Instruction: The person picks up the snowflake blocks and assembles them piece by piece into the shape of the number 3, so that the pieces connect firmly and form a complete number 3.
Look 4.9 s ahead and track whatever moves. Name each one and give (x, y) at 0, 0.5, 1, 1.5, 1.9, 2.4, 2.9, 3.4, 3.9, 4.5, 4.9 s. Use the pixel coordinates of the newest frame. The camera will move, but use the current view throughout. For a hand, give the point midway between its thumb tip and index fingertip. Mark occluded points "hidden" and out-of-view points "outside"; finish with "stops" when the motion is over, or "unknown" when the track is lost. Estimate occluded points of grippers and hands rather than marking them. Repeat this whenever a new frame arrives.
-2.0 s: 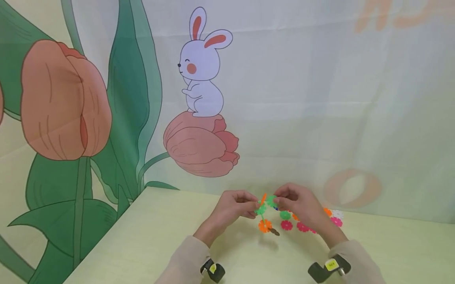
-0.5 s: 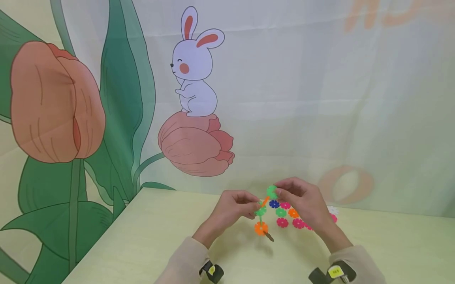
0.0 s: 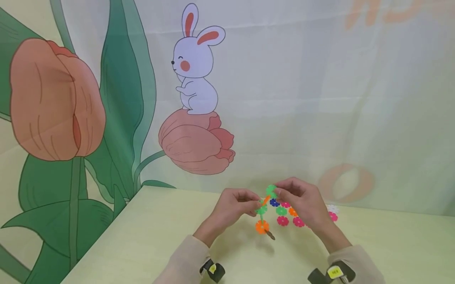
chain of interlocked snowflake blocks: (262, 211) (262, 211) (264, 212) (263, 215) (261, 219) (259, 221) stops
green snowflake block: (271, 191) (270, 192) (269, 192) (267, 195) (263, 200) (262, 201) (262, 204) (263, 207) (264, 207) (264, 204) (265, 203)
blue snowflake block: (274, 203) (274, 203) (274, 203) (274, 203) (274, 203) (274, 203) (274, 203) (273, 201) (274, 198) (275, 191) (275, 193)
right hand: (271, 186) (270, 187) (269, 186) (268, 190) (263, 195) (273, 186) (274, 191) (269, 199) (271, 195) (274, 187) (274, 188)

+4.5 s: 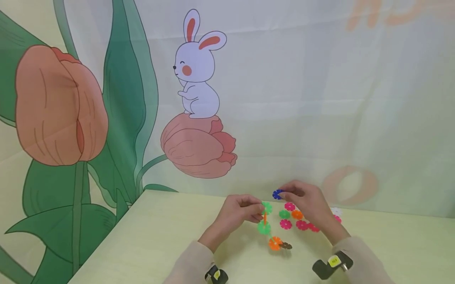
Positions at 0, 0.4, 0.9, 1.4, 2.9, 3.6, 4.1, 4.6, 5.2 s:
chain of interlocked snowflake blocks: (264, 228) (264, 227) (265, 226) (264, 227) (271, 234) (274, 239) (275, 240) stops
green snowflake block: (267, 207) (267, 206) (268, 205) (268, 207) (271, 213) (269, 221) stops
blue snowflake block: (277, 194) (278, 197) (277, 198) (276, 200) (276, 204) (272, 211) stops
left hand: (261, 203) (262, 200) (263, 199) (263, 200) (266, 205) (265, 211) stops
right hand: (276, 190) (276, 191) (275, 194) (275, 195) (273, 197) (274, 197) (279, 213) (279, 217) (279, 211)

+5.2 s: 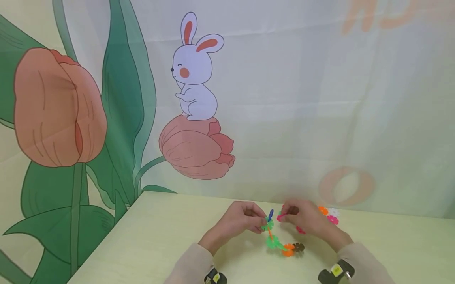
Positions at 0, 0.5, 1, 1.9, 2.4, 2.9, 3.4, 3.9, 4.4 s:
chain of interlocked snowflake blocks: (273, 243) (275, 241) (277, 239) (277, 241) (276, 243) (277, 240) (282, 245) stops
pink snowflake block: (282, 218) (282, 198) (282, 198) (280, 201) (278, 204) (277, 203) (272, 210) stops
right hand: (277, 212) (280, 194) (280, 192) (278, 196) (275, 198) (274, 198) (270, 204) (276, 196) (279, 202)

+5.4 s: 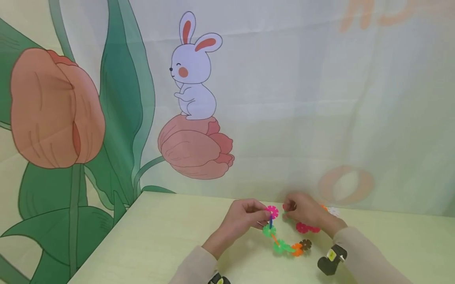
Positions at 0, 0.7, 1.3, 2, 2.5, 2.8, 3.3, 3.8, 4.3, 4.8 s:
chain of interlocked snowflake blocks: (280, 247) (281, 247) (279, 250) (280, 252) (277, 254) (279, 255) (286, 252) (288, 253) (282, 254) (283, 254)
green snowflake block: hidden (284, 198) (282, 204) (281, 205) (279, 208) (279, 209) stops
right hand: (280, 208) (281, 193) (279, 198) (278, 200) (277, 203) (276, 203) (274, 204) (283, 191) (281, 197) (280, 203)

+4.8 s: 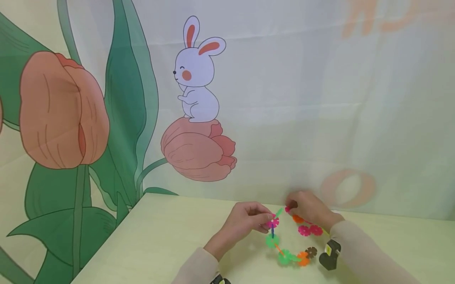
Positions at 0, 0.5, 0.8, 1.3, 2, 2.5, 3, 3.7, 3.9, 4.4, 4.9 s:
chain of interlocked snowflake blocks: (285, 257) (284, 257) (284, 256) (285, 254) (284, 253) (282, 253) (277, 253) (269, 253) (268, 253) (265, 251) (272, 259)
green snowflake block: (272, 241) (272, 240) (272, 240) (272, 239) (271, 237) (270, 237) (267, 235) (261, 233) (260, 232) (258, 230) (260, 242)
blue snowflake block: (273, 232) (273, 232) (272, 232) (272, 230) (271, 228) (270, 228) (267, 227) (262, 225) (261, 224) (259, 222) (260, 233)
pink snowflake block: (273, 222) (274, 221) (273, 221) (273, 221) (272, 218) (271, 218) (269, 216) (266, 215) (265, 214) (265, 214) (260, 224)
green snowflake block: (279, 213) (278, 213) (278, 212) (277, 211) (277, 209) (276, 208) (274, 208) (271, 208) (271, 207) (271, 207) (266, 216)
pink snowflake block: (289, 208) (289, 206) (288, 201) (288, 195) (284, 199) (283, 199) (281, 200) (279, 202) (279, 202) (280, 204) (274, 210)
left hand: (270, 211) (269, 211) (269, 211) (269, 209) (268, 207) (268, 207) (267, 206) stops
right hand: (283, 206) (283, 204) (282, 198) (284, 189) (281, 193) (281, 194) (279, 196) (277, 198) (277, 198) (280, 199) (273, 204)

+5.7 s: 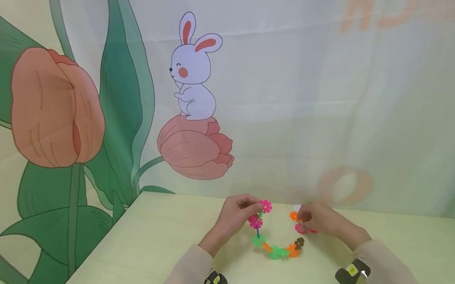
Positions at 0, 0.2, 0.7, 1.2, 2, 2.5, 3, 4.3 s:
pink snowflake block: (301, 228) (299, 227) (292, 212) (279, 199) (278, 203) (277, 202) (272, 205) (276, 205)
pink snowflake block: (313, 231) (313, 231) (313, 231) (313, 231) (313, 231) (313, 231) (313, 231) (294, 197)
right hand: (293, 219) (293, 221) (289, 208) (277, 197) (274, 201) (273, 201) (288, 199) (292, 196)

